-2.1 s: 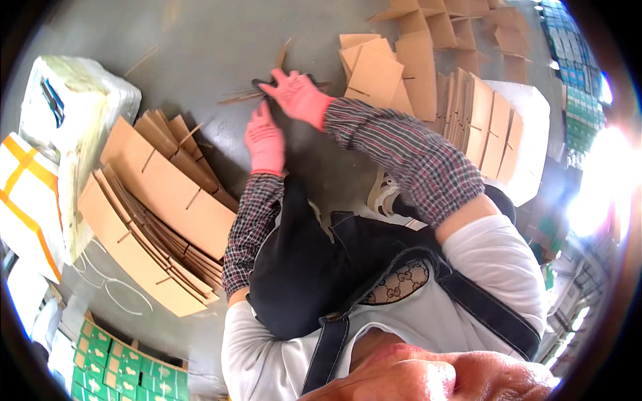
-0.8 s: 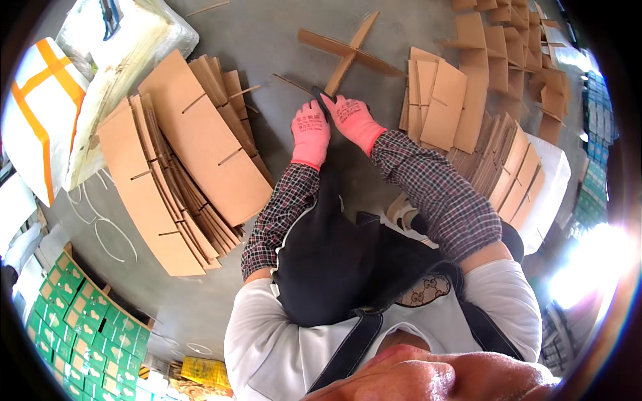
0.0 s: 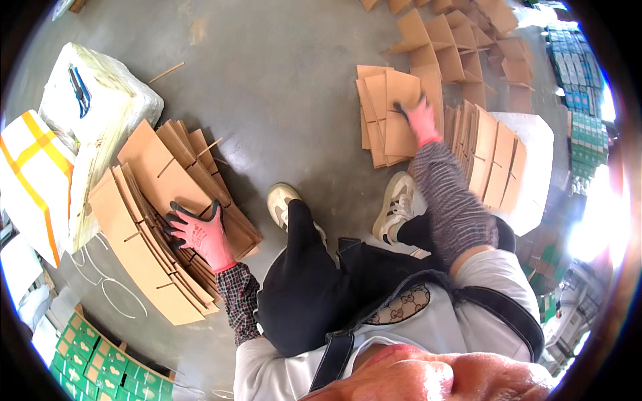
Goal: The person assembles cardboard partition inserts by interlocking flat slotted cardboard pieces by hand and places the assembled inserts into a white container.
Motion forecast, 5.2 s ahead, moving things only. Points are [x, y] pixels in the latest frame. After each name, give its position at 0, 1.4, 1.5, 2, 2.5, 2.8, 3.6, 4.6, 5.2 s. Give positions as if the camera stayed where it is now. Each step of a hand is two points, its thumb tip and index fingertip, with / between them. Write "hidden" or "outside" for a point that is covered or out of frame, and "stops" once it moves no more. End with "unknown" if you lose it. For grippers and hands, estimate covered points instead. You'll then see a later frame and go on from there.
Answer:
long slotted cardboard strip: [173, 188] [305, 103] [305, 97] [305, 114] [299, 115] [299, 114] [306, 108] hidden hidden
short slotted cardboard piece: [402, 112] [287, 102] [287, 97] [296, 110] [313, 92] [313, 91] [319, 88] hidden hidden
short slotted cardboard piece: hidden [386, 104] [386, 104] [386, 104] [377, 118] [394, 109] [271, 148] hidden hidden
long slotted cardboard strip: hidden [178, 197] [178, 197] [178, 197] [178, 197] [178, 197] [178, 197] [178, 197] [235, 124]
short slotted cardboard piece: hidden hidden hidden hidden hidden hidden [381, 119] [381, 119] [398, 75]
left hand: [220, 204]/[175, 210] [296, 121]/[294, 110] [294, 119]/[292, 107] [302, 143]/[287, 119] [280, 164]/[272, 146] [283, 162]/[274, 146] [288, 150]/[283, 136] [249, 195]/[204, 187] [244, 189]/[221, 171]
right hand: [400, 103]/[427, 95] [324, 121]/[307, 102] [316, 109]/[300, 89] [323, 126]/[322, 95] [394, 124]/[412, 113] [414, 116]/[425, 115] [329, 172]/[310, 155] [395, 111]/[417, 98] [412, 90]/[412, 85]

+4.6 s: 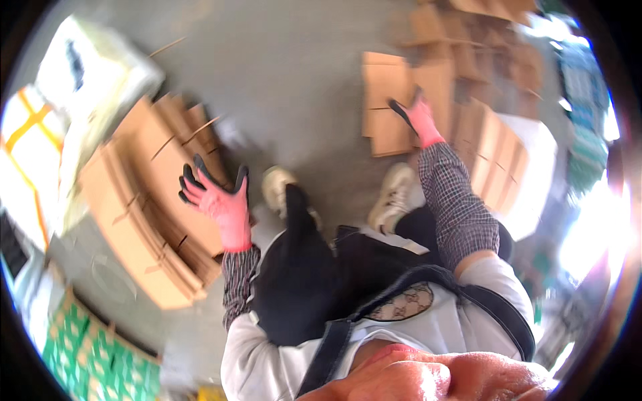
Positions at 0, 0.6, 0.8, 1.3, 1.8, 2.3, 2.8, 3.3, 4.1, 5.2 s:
long slotted cardboard strip: [166, 170] [239, 98] [285, 105] [293, 94] [249, 103] [185, 69] [311, 98] [321, 95] [317, 138] [304, 107]
long slotted cardboard strip: hidden hidden hidden [317, 44] [242, 74] [242, 87] stops
short slotted cardboard piece: [389, 105] [412, 66] [365, 73] [339, 87] [277, 98] [267, 115] [347, 54] [306, 86] [339, 124] [321, 82]
short slotted cardboard piece: hidden hidden hidden [392, 105] [392, 105] [392, 105] [392, 105] [392, 105] [392, 105] [403, 114]
left hand: [247, 175]/[200, 163] [243, 168]/[220, 147] [281, 139]/[265, 116] [300, 117]/[278, 88] [240, 102]/[237, 97] [179, 99]/[165, 87] [307, 111]/[302, 90] [314, 113]/[310, 108] [313, 156]/[309, 135] [285, 150]/[274, 126]
right hand: [404, 101]/[427, 91] [424, 82]/[425, 77] [382, 95]/[393, 85] [341, 103]/[345, 94] [284, 110]/[296, 97] [289, 129]/[298, 118] [374, 97]/[383, 71] [340, 117]/[329, 98] [353, 119]/[348, 96] [407, 111]/[431, 99]

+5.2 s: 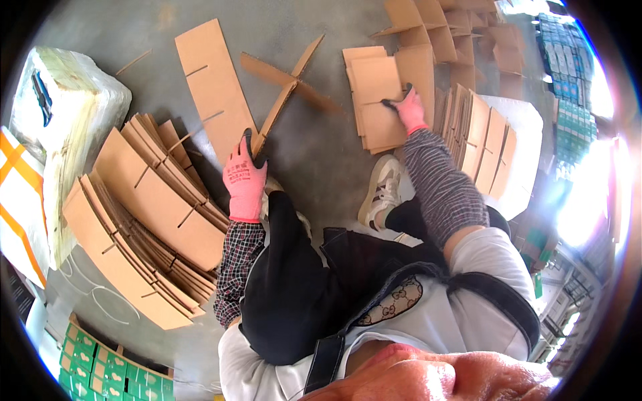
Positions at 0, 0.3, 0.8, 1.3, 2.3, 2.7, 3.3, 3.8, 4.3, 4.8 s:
long slotted cardboard strip: [275, 110] [271, 113] [276, 96] [276, 97] [294, 77] hidden hidden hidden hidden hidden
long slotted cardboard strip: [216, 92] [216, 92] [216, 92] [216, 92] [216, 92] [200, 104] [241, 105] [263, 83] [265, 91] [274, 92]
short slotted cardboard piece: [291, 81] [287, 77] [287, 69] [289, 69] [301, 44] hidden hidden hidden hidden hidden
short slotted cardboard piece: [381, 102] [371, 68] [256, 124] [237, 124] [279, 92] hidden hidden hidden hidden hidden
short slotted cardboard piece: hidden hidden [374, 96] [374, 96] [374, 96] [374, 96] [354, 79] [247, 78] [259, 82] [258, 79]
thin cardboard sliver: hidden hidden hidden hidden hidden [189, 138] [214, 126] stops
left hand: [262, 158]/[247, 135] [264, 158]/[253, 140] [270, 153]/[263, 134] [272, 156]/[264, 138] [228, 134]/[207, 125] [222, 126]/[184, 130] [243, 150]/[215, 129] [255, 116]/[249, 97] [261, 123]/[258, 95] [266, 128]/[265, 101]
right hand: [385, 99]/[408, 84] [378, 79]/[379, 66] [288, 137]/[272, 113] [276, 134]/[255, 119] [321, 97]/[309, 83] [376, 75]/[400, 53] [365, 85]/[374, 70] [297, 98]/[274, 78] [291, 92]/[272, 72] [295, 96]/[276, 72]

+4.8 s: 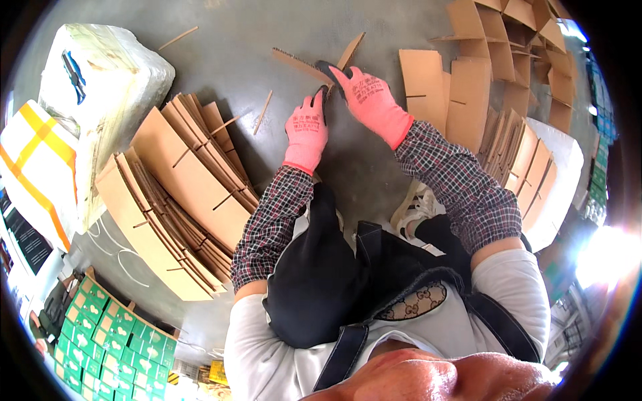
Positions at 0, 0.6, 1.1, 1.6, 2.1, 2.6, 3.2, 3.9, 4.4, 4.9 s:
long slotted cardboard strip: [330, 85] [324, 116] [321, 94] [331, 84] [332, 95] hidden hidden hidden hidden hidden
short slotted cardboard piece: [316, 72] [339, 92] [342, 64] [343, 61] [346, 60] hidden hidden hidden hidden hidden
short slotted cardboard piece: [468, 103] [471, 102] [482, 70] [298, 112] [307, 109] hidden hidden hidden hidden hidden
long slotted cardboard strip: [189, 180] [189, 180] [189, 180] [189, 180] [189, 180] [186, 173] [177, 180] [200, 160] [175, 180] [322, 83]
short slotted cardboard piece: hidden hidden hidden [457, 95] [457, 95] [468, 87] [488, 77] [346, 108] [350, 93] [374, 48]
left hand: [318, 120]/[320, 93] [312, 170]/[289, 138] [304, 145]/[292, 126] [309, 141]/[306, 121] [294, 152]/[274, 128] [241, 184]/[193, 185] [229, 201]/[193, 197] [252, 192]/[215, 179] [192, 207]/[165, 193] [319, 109]/[309, 84]
right hand: [352, 94]/[335, 67] [462, 79]/[491, 68] [485, 82]/[495, 70] [332, 134]/[317, 109] [351, 110]/[335, 87] [468, 93]/[488, 83] [497, 85]/[504, 81] [372, 120]/[377, 109] [363, 118]/[374, 96] [399, 92]/[409, 66]

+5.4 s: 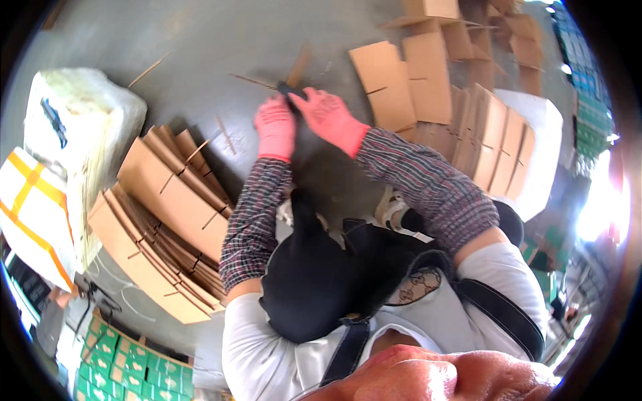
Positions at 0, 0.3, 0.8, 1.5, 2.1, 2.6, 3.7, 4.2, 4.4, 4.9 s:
long slotted cardboard strip: [291, 82] [292, 91] [280, 107] [293, 102] hidden hidden hidden hidden hidden hidden
short slotted cardboard piece: [273, 87] [283, 94] [292, 77] [305, 68] hidden hidden hidden hidden hidden hidden
short slotted cardboard piece: [427, 77] [427, 77] [413, 57] [271, 120] hidden hidden hidden hidden hidden hidden
long slotted cardboard strip: [173, 198] [173, 198] [173, 198] [173, 198] [171, 195] [252, 121] [304, 95] [289, 114] stops
short slotted cardboard piece: [384, 86] [384, 86] [384, 86] [384, 86] [385, 80] [392, 77] [287, 105] [302, 90] [308, 83] [306, 82]
short slotted cardboard piece: hidden hidden hidden hidden hidden hidden [385, 83] [395, 76] [349, 47] [258, 140]
left hand: [290, 106]/[286, 103] [292, 119]/[272, 104] [274, 148]/[263, 132] [270, 170]/[241, 154] [222, 205]/[183, 209] [255, 159]/[237, 141] [304, 130]/[290, 114] [284, 152]/[275, 137] [285, 148]/[276, 134] [282, 146]/[271, 141]
right hand: [313, 107]/[298, 90] [314, 109]/[313, 76] [412, 67]/[424, 53] [309, 120]/[287, 108] [382, 85]/[408, 62] [399, 84]/[412, 72] [319, 115]/[309, 94] [408, 82]/[426, 71] [367, 94]/[366, 74] [308, 162]/[292, 139]

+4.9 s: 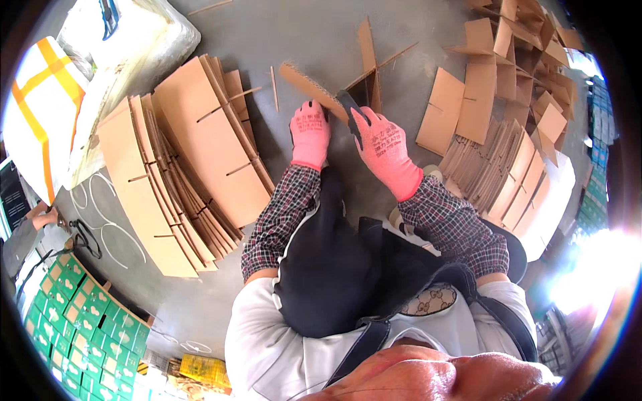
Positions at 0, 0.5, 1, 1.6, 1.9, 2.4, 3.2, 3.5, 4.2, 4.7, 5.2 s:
long slotted cardboard strip: [349, 88] [355, 86] [529, 37] hidden hidden hidden hidden hidden hidden hidden hidden
long slotted cardboard strip: [211, 142] [211, 142] [203, 122] [349, 82] [352, 96] [346, 102] [356, 75] [354, 75] [359, 70] hidden hidden
short slotted cardboard piece: [440, 111] [440, 111] [440, 111] [435, 103] [434, 96] [359, 79] [366, 56] [368, 55] [371, 55] hidden hidden
short slotted cardboard piece: hidden hidden hidden hidden [457, 93] [457, 93] [433, 114] [366, 42] [319, 81] hidden hidden
long slotted cardboard strip: hidden hidden hidden [211, 141] [211, 141] [211, 141] [211, 141] [211, 141] [211, 141] [204, 132] [336, 75]
left hand: [327, 118]/[318, 109] [333, 120]/[326, 110] [245, 151]/[200, 144] [319, 110]/[309, 90] [344, 98]/[334, 81] [344, 104]/[348, 90] [320, 119]/[315, 98] [325, 112]/[323, 92] [330, 112]/[321, 95] [249, 150]/[199, 145] [293, 141]/[278, 113]
right hand: [360, 134]/[353, 107] [355, 122]/[343, 100] [552, 58]/[571, 52] [416, 116]/[446, 107] [434, 108]/[457, 99] [378, 121]/[371, 98] [429, 120]/[453, 120] [405, 100]/[398, 78] [338, 106]/[333, 80] [488, 28]/[519, 26] [442, 107]/[470, 111]

